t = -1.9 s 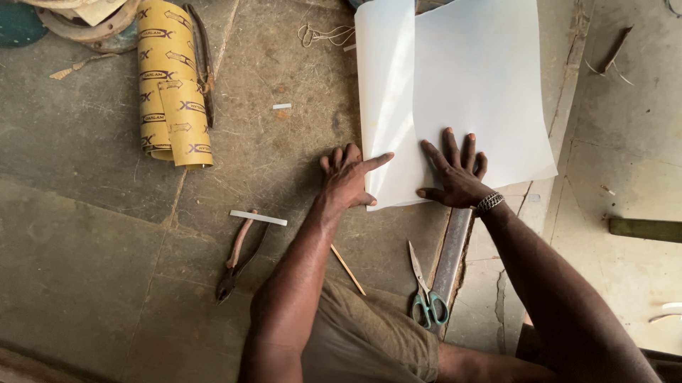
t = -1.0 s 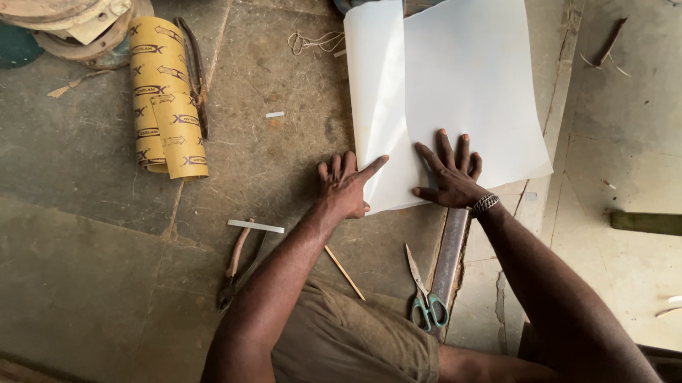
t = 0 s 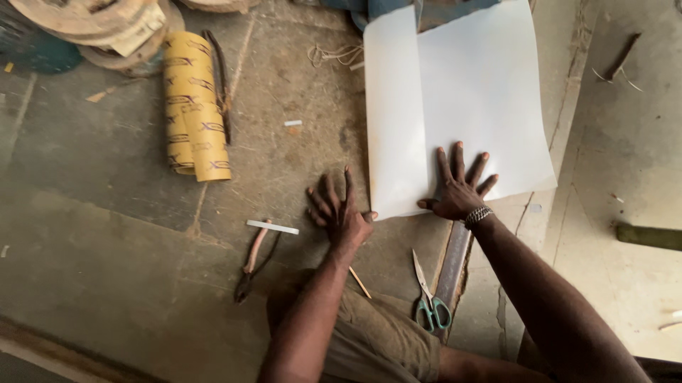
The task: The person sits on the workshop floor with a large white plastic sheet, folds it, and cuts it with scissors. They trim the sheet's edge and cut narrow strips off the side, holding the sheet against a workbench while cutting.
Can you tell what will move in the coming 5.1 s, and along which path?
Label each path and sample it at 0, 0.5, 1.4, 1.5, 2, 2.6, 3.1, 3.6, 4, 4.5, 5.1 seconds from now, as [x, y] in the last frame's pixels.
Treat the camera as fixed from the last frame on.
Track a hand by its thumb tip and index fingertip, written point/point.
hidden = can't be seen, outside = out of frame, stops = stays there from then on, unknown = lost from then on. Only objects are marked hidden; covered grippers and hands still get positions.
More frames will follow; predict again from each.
left hand: [377, 215]/[350, 168] [378, 218]/[324, 181] [377, 200]/[312, 167] [375, 197]/[312, 162] [375, 199]/[326, 146] [375, 186]/[313, 141] [374, 174]/[311, 129] [371, 153]/[308, 105] [367, 137]/[305, 88] [362, 114]/[302, 62] [359, 96]/[298, 44]
right hand: [418, 210]/[442, 150] [419, 212]/[443, 154] [420, 216]/[440, 155] [420, 216]/[440, 155] [418, 216]/[439, 155] [418, 217]/[438, 155] [420, 217]/[439, 156] [420, 218]/[439, 157] [420, 219]/[439, 158] stops

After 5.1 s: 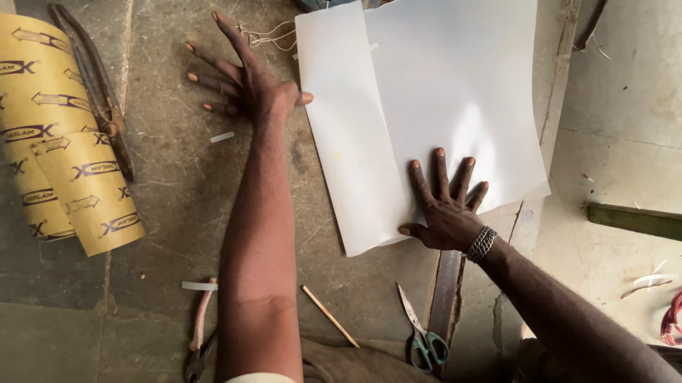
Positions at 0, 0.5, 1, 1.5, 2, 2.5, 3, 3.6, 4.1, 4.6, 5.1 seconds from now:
large white plastic sheet: [428, 115] [427, 114] [426, 114] [426, 120] [424, 117] [461, 163] [457, 175] [459, 155] [457, 162] [459, 164] [459, 157]
thin beige string: [269, 37] [269, 37] [269, 37] [269, 37] [269, 37] [269, 37] [319, 23] [285, 140] [302, 128] [314, 118] [245, 219]
left hand: [307, 86]/[211, 21] [297, 57]/outside [290, 39]/outside [278, 19]/outside [285, 15]/outside [294, 82]/[272, 52] [308, 16]/[299, 13] [139, 358]/[128, 374] [294, 105]/[275, 98] [304, 105]/[303, 100] outside/[84, 375]
right hand: [399, 236]/[414, 164] [399, 239]/[414, 167] [398, 240]/[413, 168] [395, 240]/[411, 169] [394, 237]/[408, 169] [416, 258]/[438, 198] [414, 270]/[438, 209] [408, 249]/[431, 191] [409, 254]/[431, 200] [406, 258]/[432, 196] [406, 249]/[430, 191]

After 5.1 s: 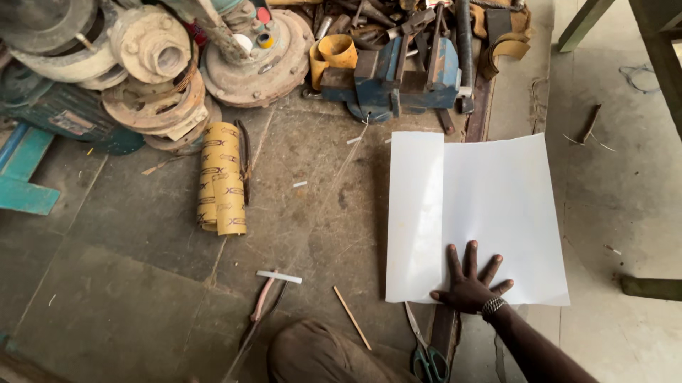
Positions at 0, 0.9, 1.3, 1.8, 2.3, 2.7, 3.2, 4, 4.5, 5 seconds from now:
large white plastic sheet: [474, 219] [473, 216] [448, 213] [418, 228] [412, 239] [403, 201] [457, 194] [467, 186] [476, 186] [481, 183]
thin beige string: [304, 239] [367, 243] [342, 202] [339, 227] [304, 184] [392, 256] [394, 291] [380, 310] [385, 314] [393, 317]
left hand: [196, 341]/[185, 326] [369, 237]/[361, 236] [338, 232]/[323, 213] [376, 243]/[343, 206] [312, 216]/[287, 186] [423, 291]/[386, 253] [436, 341]/[406, 297] [453, 346]/[414, 299] [459, 345]/[417, 289] [465, 347]/[424, 294]
right hand: [429, 295]/[452, 247] [429, 291]/[451, 241] [406, 289]/[428, 236] [385, 311]/[398, 253] [381, 319]/[390, 266] [382, 260]/[387, 227] [436, 242]/[438, 221] [428, 224]/[440, 202] [407, 245]/[401, 217] [415, 252]/[410, 222]

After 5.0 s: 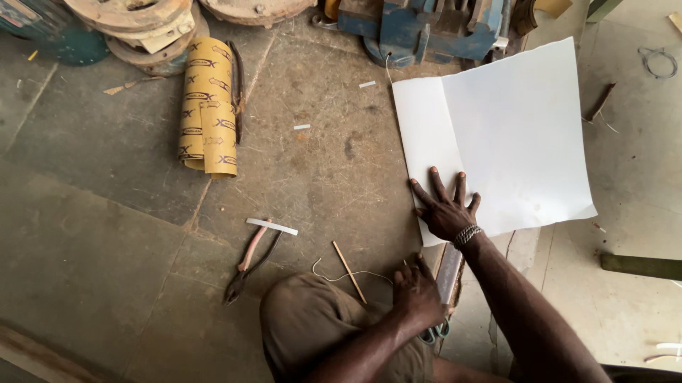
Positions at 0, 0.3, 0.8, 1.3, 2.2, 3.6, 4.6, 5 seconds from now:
large white plastic sheet: [494, 149] [492, 152] [492, 155] [490, 155] [492, 163] [503, 178] [487, 156] [379, 156]
long white plastic strip: hidden hidden hidden hidden hidden [422, 160] [428, 157] [317, 190]
thin beige string: [384, 277] [379, 278] [391, 221] [410, 251] [341, 120] [315, 47] [274, 68] [274, 68]
left hand: [453, 309]/[417, 256] [438, 305]/[411, 256] [380, 199]/[379, 210] [409, 250]/[396, 247] [297, 85]/[286, 87] [250, 22]/[233, 17] [441, 174]/[420, 166] [302, 148]/[293, 133]
right hand: [413, 214]/[412, 183] [415, 226]/[410, 185] [422, 250]/[409, 186] [423, 255]/[408, 185] [418, 242]/[407, 189] [425, 217]/[398, 145] [432, 215]/[455, 177] [512, 213]/[513, 203]

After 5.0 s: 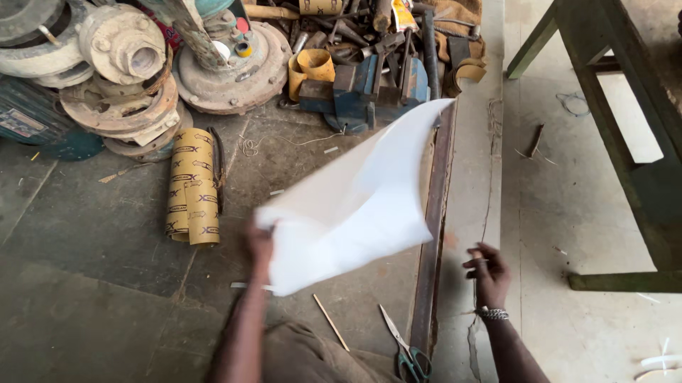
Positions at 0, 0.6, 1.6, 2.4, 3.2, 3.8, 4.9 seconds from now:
large white plastic sheet: [357, 207] [179, 153] [223, 165] [223, 165] hidden hidden hidden
long white plastic strip: [296, 247] [151, 210] [364, 266] outside outside [636, 229] outside
left hand: [279, 211]/[271, 199] [163, 229]/[159, 231] [334, 277]/[309, 244] [465, 195]/[476, 168] [540, 120]/[533, 122] [509, 97]/[506, 95] outside
right hand: [473, 247]/[473, 238] [397, 338]/[404, 331] [420, 306]/[403, 275] outside [645, 307]/[648, 289] outside outside

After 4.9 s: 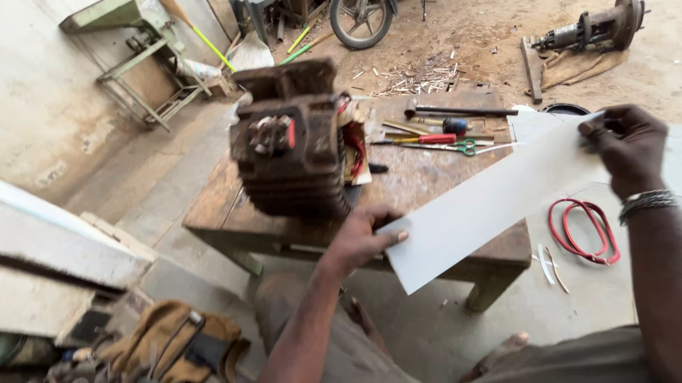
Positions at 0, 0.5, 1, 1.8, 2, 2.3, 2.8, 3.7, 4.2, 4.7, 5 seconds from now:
long white plastic strip: [499, 200] [447, 176] [458, 232] [310, 219] [323, 241] [350, 243] [356, 235] [322, 196] [306, 207] [304, 218] [303, 217]
bright green-handled scissors: [453, 147] [453, 147] [453, 147] [453, 147] [453, 147] [456, 151] [456, 158] [501, 233] [459, 239] stops
left hand: [407, 233]/[407, 219] [388, 175]/[390, 182] [412, 179]/[407, 167] [387, 220]/[397, 226] [386, 232]/[392, 236] [395, 230]/[407, 236] [406, 227]/[415, 230] [395, 175]/[397, 184] [398, 168]/[401, 186] [399, 178]/[404, 194] [396, 177]/[402, 190]
right hand: [583, 122]/[596, 115] [597, 139]/[584, 132] [468, 206]/[457, 203] [453, 198]/[450, 197] [426, 212]/[425, 218] [480, 153]/[469, 143] [474, 149]/[481, 155] [501, 278]/[493, 261] [470, 289]/[466, 271] stops

